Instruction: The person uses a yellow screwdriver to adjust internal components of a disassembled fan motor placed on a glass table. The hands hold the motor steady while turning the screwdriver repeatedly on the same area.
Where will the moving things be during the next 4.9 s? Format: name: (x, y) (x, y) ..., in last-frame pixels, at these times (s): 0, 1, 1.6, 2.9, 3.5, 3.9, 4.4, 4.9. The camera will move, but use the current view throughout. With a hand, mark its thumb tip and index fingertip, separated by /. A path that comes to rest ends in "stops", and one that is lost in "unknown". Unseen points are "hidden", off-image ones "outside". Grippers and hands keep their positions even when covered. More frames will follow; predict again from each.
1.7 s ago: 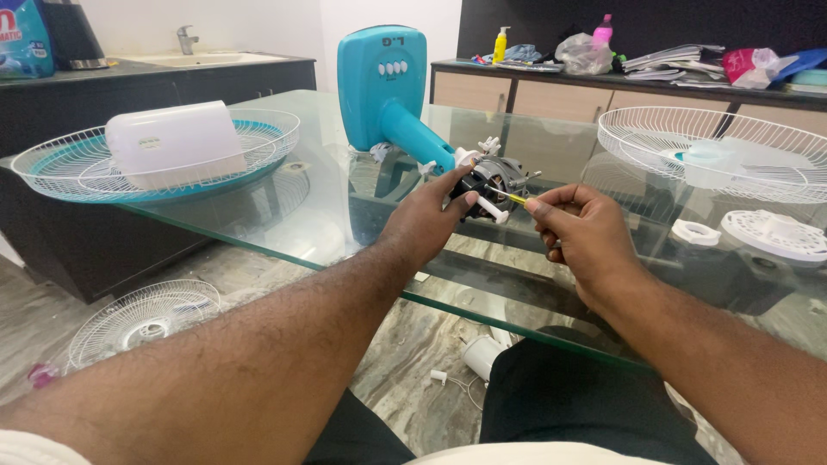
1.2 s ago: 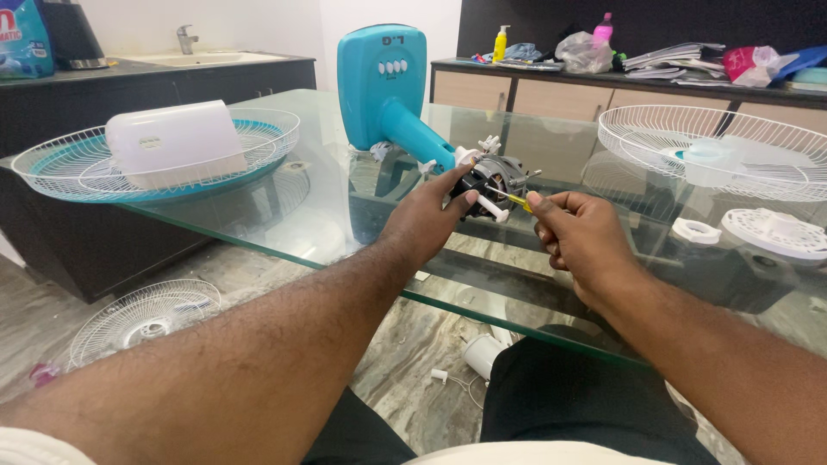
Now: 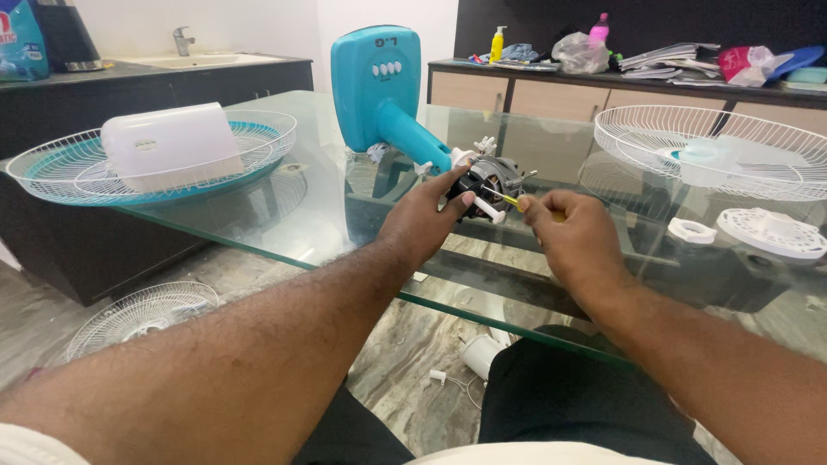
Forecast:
yellow screwdriver: (514, 201) (525, 202) stops
right hand: (522, 204)/(529, 228) (522, 206)/(531, 207) (515, 217)/(524, 202) (552, 180)/(526, 197) (517, 206)/(520, 227) (526, 193)/(525, 229) (532, 194)/(530, 223) (533, 188)/(535, 216)

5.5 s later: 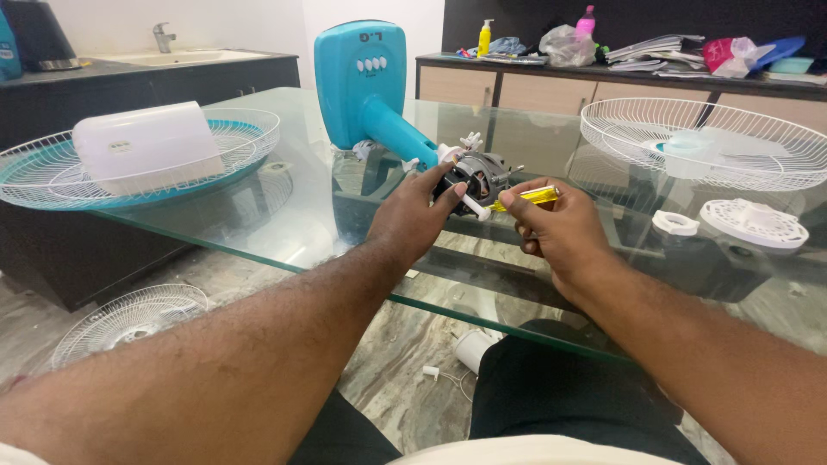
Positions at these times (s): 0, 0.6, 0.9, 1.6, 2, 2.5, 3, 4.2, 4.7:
yellow screwdriver: (519, 199) (530, 152) (519, 134) (515, 140) (513, 140) (505, 132) (497, 124) (477, 122) (478, 123)
left hand: (462, 187)/(447, 163) (465, 187)/(449, 161) (463, 186)/(451, 163) (463, 185)/(451, 161) (464, 185)/(451, 160) (465, 185)/(452, 160) (464, 185)/(452, 161) (461, 186)/(451, 162) (480, 187)/(455, 168)
right hand: (503, 199)/(511, 200) (551, 122)/(533, 148) (534, 105)/(523, 132) (520, 110)/(524, 135) (516, 109)/(521, 135) (500, 101)/(508, 120) (495, 87)/(499, 117) (464, 92)/(470, 111) (462, 87)/(467, 101)

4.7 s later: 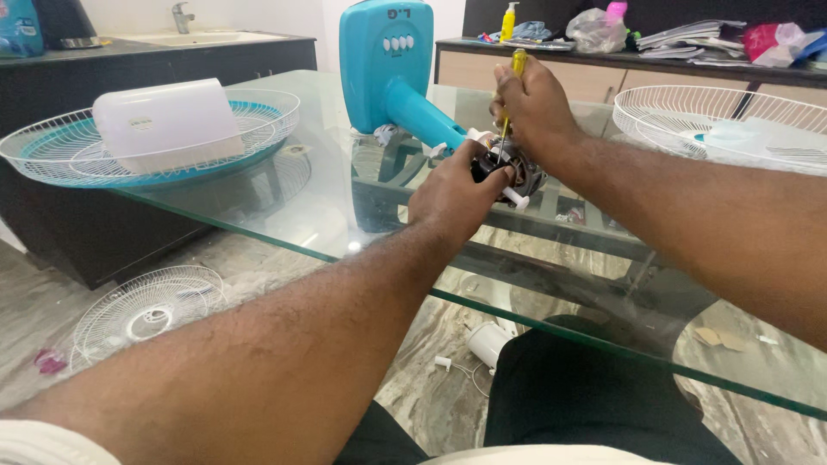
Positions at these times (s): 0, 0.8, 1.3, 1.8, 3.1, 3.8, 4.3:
yellow screwdriver: (509, 106) (504, 103) (517, 106) (512, 100) (523, 99) (527, 105) (517, 101)
right hand: (495, 67)/(498, 82) (486, 65)/(494, 82) (520, 59)/(512, 86) (500, 62)/(501, 81) (512, 60)/(517, 76) (522, 68)/(520, 78) (501, 72)/(508, 82)

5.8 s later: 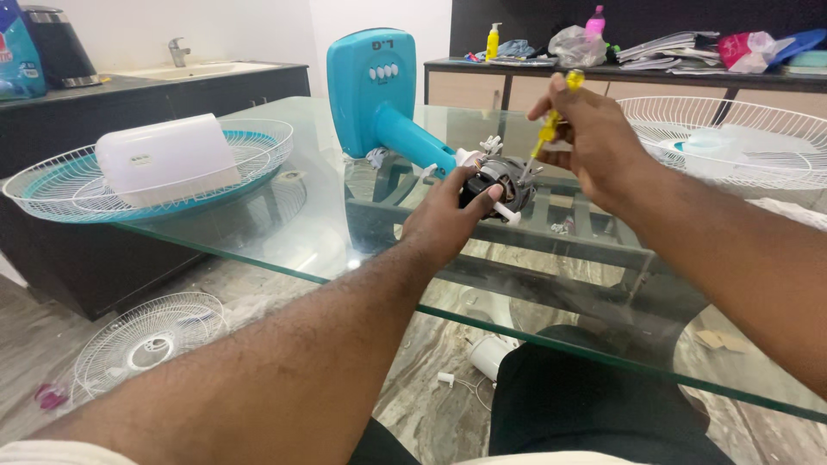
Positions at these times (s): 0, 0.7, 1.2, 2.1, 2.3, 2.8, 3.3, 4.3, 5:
yellow screwdriver: (550, 125) (552, 212) (542, 213) (534, 213) (534, 212) (534, 210) (540, 208) (540, 206) (550, 198)
left hand: (497, 192)/(469, 169) (487, 203)/(474, 177) (490, 202)/(472, 177) (490, 199)/(481, 175) stops
right hand: (564, 79)/(539, 120) (563, 215)/(564, 212) (550, 216)/(533, 209) (542, 201)/(534, 224) (542, 198)/(536, 222) (542, 202)/(536, 222) (553, 188)/(557, 214) (534, 212)/(546, 210) (548, 196)/(548, 193)

